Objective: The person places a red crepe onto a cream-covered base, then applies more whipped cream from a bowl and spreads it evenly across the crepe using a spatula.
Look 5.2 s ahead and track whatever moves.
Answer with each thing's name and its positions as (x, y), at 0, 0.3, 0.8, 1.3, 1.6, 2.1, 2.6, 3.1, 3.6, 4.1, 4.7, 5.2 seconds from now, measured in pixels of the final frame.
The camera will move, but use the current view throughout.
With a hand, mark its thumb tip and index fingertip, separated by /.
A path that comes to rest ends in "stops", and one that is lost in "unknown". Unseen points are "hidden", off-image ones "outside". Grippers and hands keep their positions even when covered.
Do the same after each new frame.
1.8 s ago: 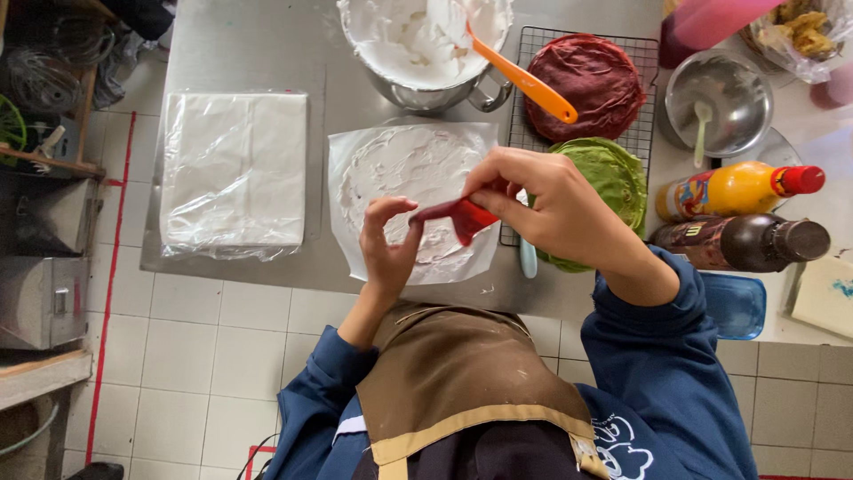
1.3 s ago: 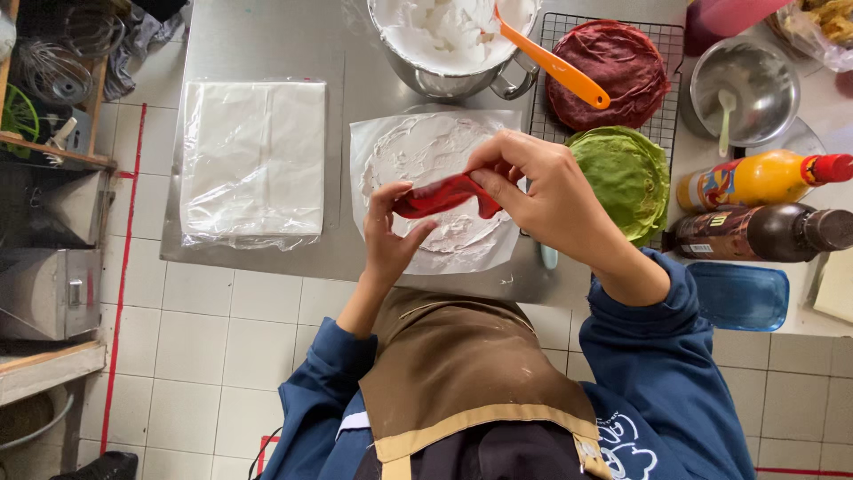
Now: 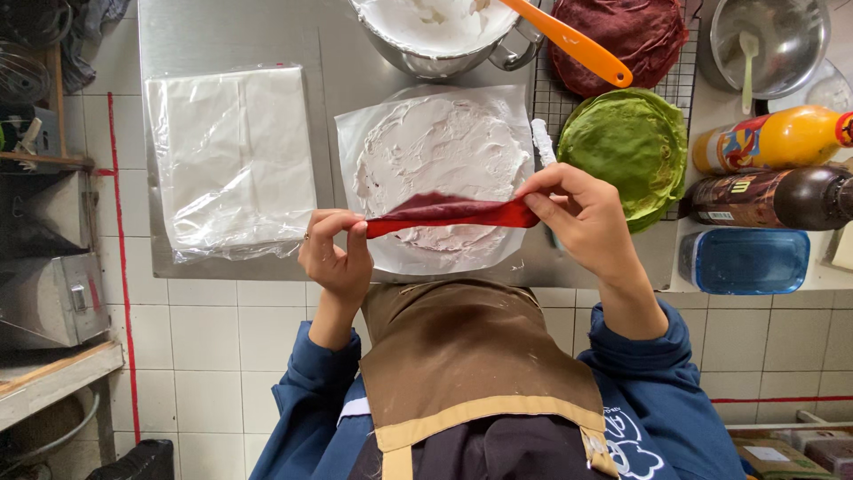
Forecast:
red crepe: (446, 215) (455, 231) (447, 180) (443, 175) (442, 175) (444, 179) (450, 182) (444, 173) (447, 174) (448, 184) stops
cream-covered crepe cake on parchment and turntable: (440, 173) (440, 173) (440, 173) (440, 173) (440, 173) (440, 173) (440, 173) (440, 173) (446, 178) (448, 190) stops
orange-handled silicone spatula: (553, 29) (553, 29) (553, 29) (553, 29) (553, 29) (553, 29) (553, 29) (553, 29) (553, 29) (553, 29) (543, 19) (530, 14)
left hand: (362, 213)/(352, 216) (371, 214)/(361, 215) (382, 127)/(376, 132) (376, 114)/(372, 120) (377, 115)/(370, 119) (428, 152)/(431, 113) (433, 155)/(428, 103) (417, 223)/(406, 172) (399, 216)/(385, 172) (362, 215)/(348, 189) (361, 297)/(354, 290) (377, 305)/(373, 294)
right hand: (529, 198)/(523, 191) (540, 198)/(533, 192) (510, 115)/(510, 112) (504, 109)/(506, 106) (510, 107)/(509, 102) (453, 131)/(446, 105) (451, 134)/(446, 89) (502, 204)/(498, 187) (495, 217)/(509, 203) (519, 209)/(527, 174) (593, 83)/(595, 54) (557, 52)/(572, 17)

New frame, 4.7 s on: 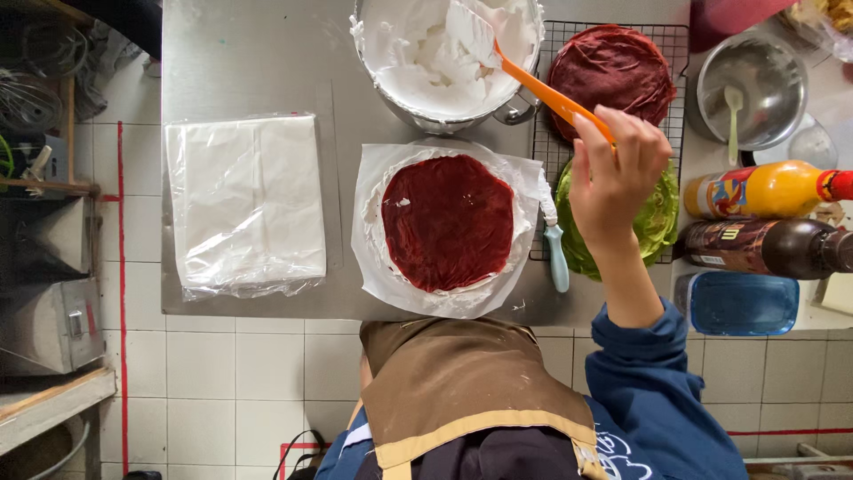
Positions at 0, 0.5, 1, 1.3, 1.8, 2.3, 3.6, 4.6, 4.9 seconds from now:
orange-handled silicone spatula: (533, 84) (523, 77) (526, 72) (549, 49) (539, 73) (482, 103) (581, 204) (537, 96) (537, 96)
blue-handled offset spatula: (552, 231) (552, 231) (552, 231) (552, 231) (552, 231) (552, 231) (552, 231) (559, 229) (598, 250)
left hand: (358, 331)/(350, 324) (372, 339)/(369, 328) (356, 365)/(352, 349) (324, 314)/(315, 302) (389, 151)/(369, 95) (381, 156)/(365, 102) (369, 240)/(389, 238) (372, 238)/(407, 238) (364, 236)/(399, 229)
right hand: (579, 143)/(580, 120) (546, 112)/(559, 84) (552, 106)/(566, 86) (585, 89)/(590, 70) (566, 101)/(567, 78) (514, 119)/(509, 104) (613, 226)/(618, 228) (556, 254)/(572, 247) (589, 276)/(605, 266)

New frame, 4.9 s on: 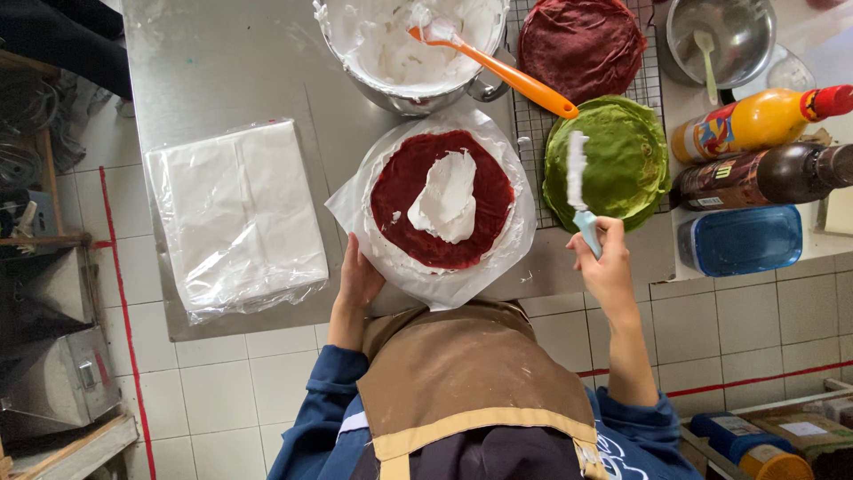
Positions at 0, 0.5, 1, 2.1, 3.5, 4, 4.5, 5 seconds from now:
blue-handled offset spatula: (581, 211) (504, 236) (507, 229) (493, 233) (489, 258) (508, 239) (500, 262) (518, 231)
left hand: (350, 235)/(385, 223) (413, 279)/(411, 261) (395, 273)/(395, 255) (390, 268)/(387, 253) (367, 266)/(381, 263) (386, 278)/(404, 275) (382, 279)/(404, 274) (376, 277)/(397, 268)
right hand: (577, 238)/(592, 226) (520, 253)/(517, 238) (516, 243)/(519, 237) (499, 251)/(498, 238) (500, 271)/(496, 261) (513, 262)/(515, 253) (516, 267)/(517, 259) (523, 252)/(524, 243)

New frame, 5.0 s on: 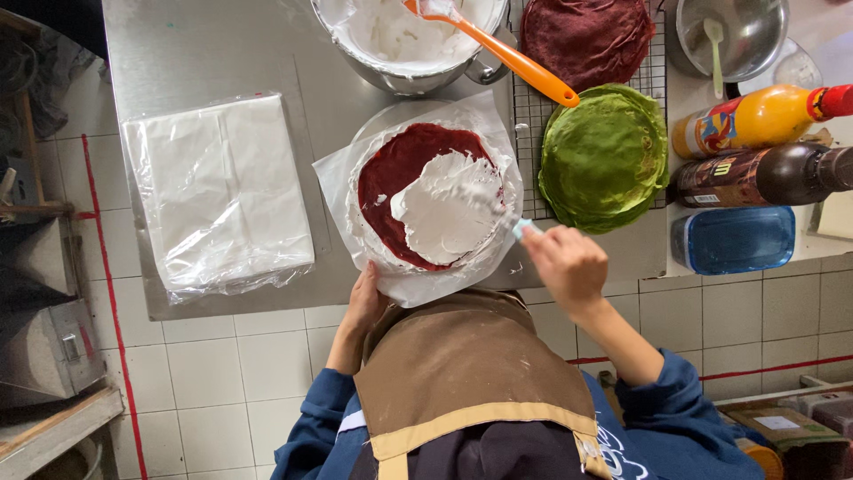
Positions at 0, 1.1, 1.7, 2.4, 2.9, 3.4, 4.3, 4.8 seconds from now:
red crepe: (431, 196) (420, 187) (413, 189) (415, 188) (417, 188) (416, 185) stops
blue-handled offset spatula: (517, 224) (495, 225) (487, 242) (497, 209) (476, 222) (428, 224) (419, 228) (416, 220)
left hand: (370, 264)/(392, 256) (333, 269)/(363, 239) (334, 243)/(351, 225) (342, 249)/(358, 230) (340, 249)/(360, 229) (336, 249)/(357, 226) (333, 243)/(357, 222) (332, 238)/(356, 218)
right hand: (521, 246)/(523, 237) (513, 235)/(510, 228) (508, 247)/(506, 239) (497, 223)/(495, 213) (491, 220)/(494, 216) (441, 227)/(443, 218) (437, 223)/(441, 216) (438, 218)/(430, 216)

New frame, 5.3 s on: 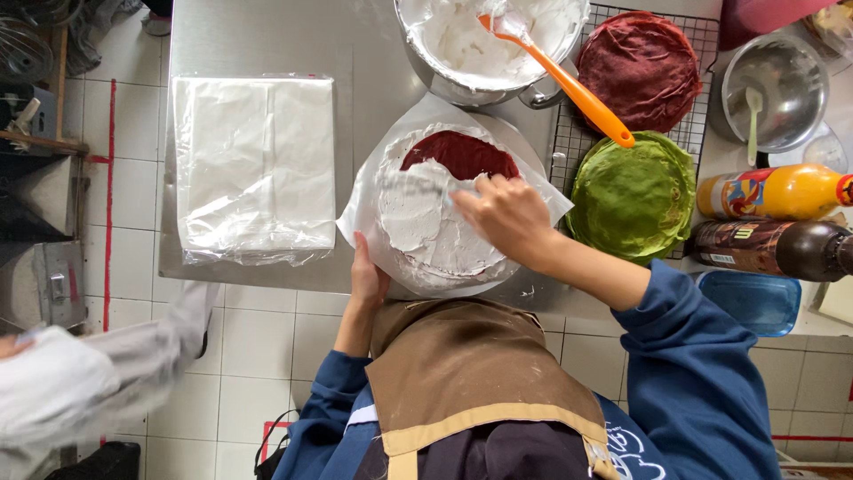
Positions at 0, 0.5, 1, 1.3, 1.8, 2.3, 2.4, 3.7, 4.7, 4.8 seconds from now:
red crepe: (450, 180) (450, 179) (450, 181) (450, 180) (451, 176) (450, 172) (451, 172) (442, 163) (440, 161) (440, 157)
cream-covered crepe cake on parchment and turntable: (449, 203) (449, 207) (449, 209) (451, 209) (452, 211) (458, 207) (456, 208) (466, 203) stops
blue-handled offset spatula: (450, 193) (446, 198) (464, 216) (448, 219) (456, 188) (440, 233) (466, 198) (464, 233) (468, 217) (487, 201)
left hand: (356, 232)/(383, 217) (362, 253)/(391, 236) (323, 208)/(372, 203) (352, 210)/(368, 210) (371, 232)/(385, 238) (362, 209)/(384, 215) (350, 199)/(380, 191) (376, 236)/(399, 229) (377, 224)/(396, 217) (378, 229)/(396, 218)
right hand: (455, 207)/(460, 200) (462, 206)/(462, 198) (472, 227)/(473, 221) (464, 233)/(463, 220) (471, 203)/(473, 199) (458, 242)/(461, 235) (477, 220)/(478, 213) (475, 242)/(478, 235) (483, 227)/(486, 219) (486, 217)/(491, 208)

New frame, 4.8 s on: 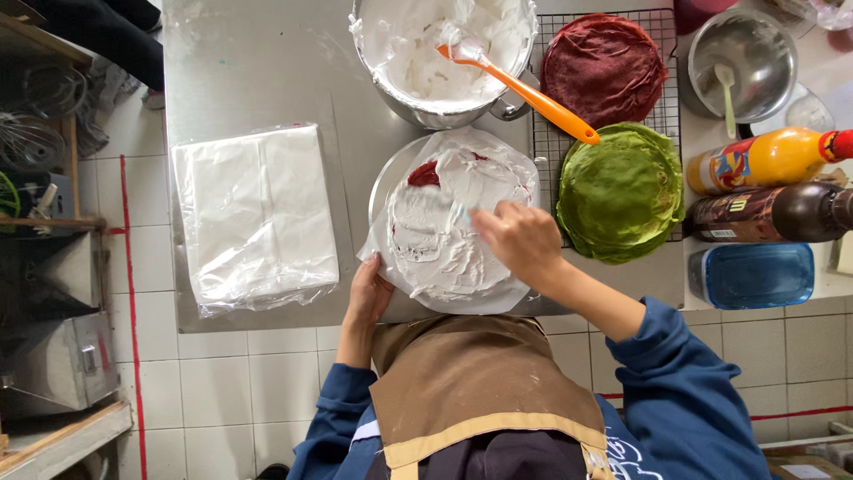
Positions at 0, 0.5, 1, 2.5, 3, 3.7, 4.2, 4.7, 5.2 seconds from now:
blue-handled offset spatula: (469, 213) (452, 223) (480, 197) (483, 187) (500, 240) (523, 242) (505, 274) (525, 237) (538, 245)
left hand: (375, 255)/(391, 242) (380, 263)/(398, 246) (385, 256)/(394, 237) (428, 290)/(437, 294) (426, 290)/(435, 296) (417, 288)/(416, 296) (408, 283)/(412, 285) (396, 276)/(403, 275) (374, 258)/(386, 248)
right hand: (471, 229)/(474, 220) (467, 230)/(472, 223) (478, 209)/(485, 211) (483, 203)/(488, 197) (501, 240)/(510, 244) (527, 267)/(532, 260) (513, 286)/(515, 282) (541, 251)/(544, 246) (543, 260)/(545, 254)

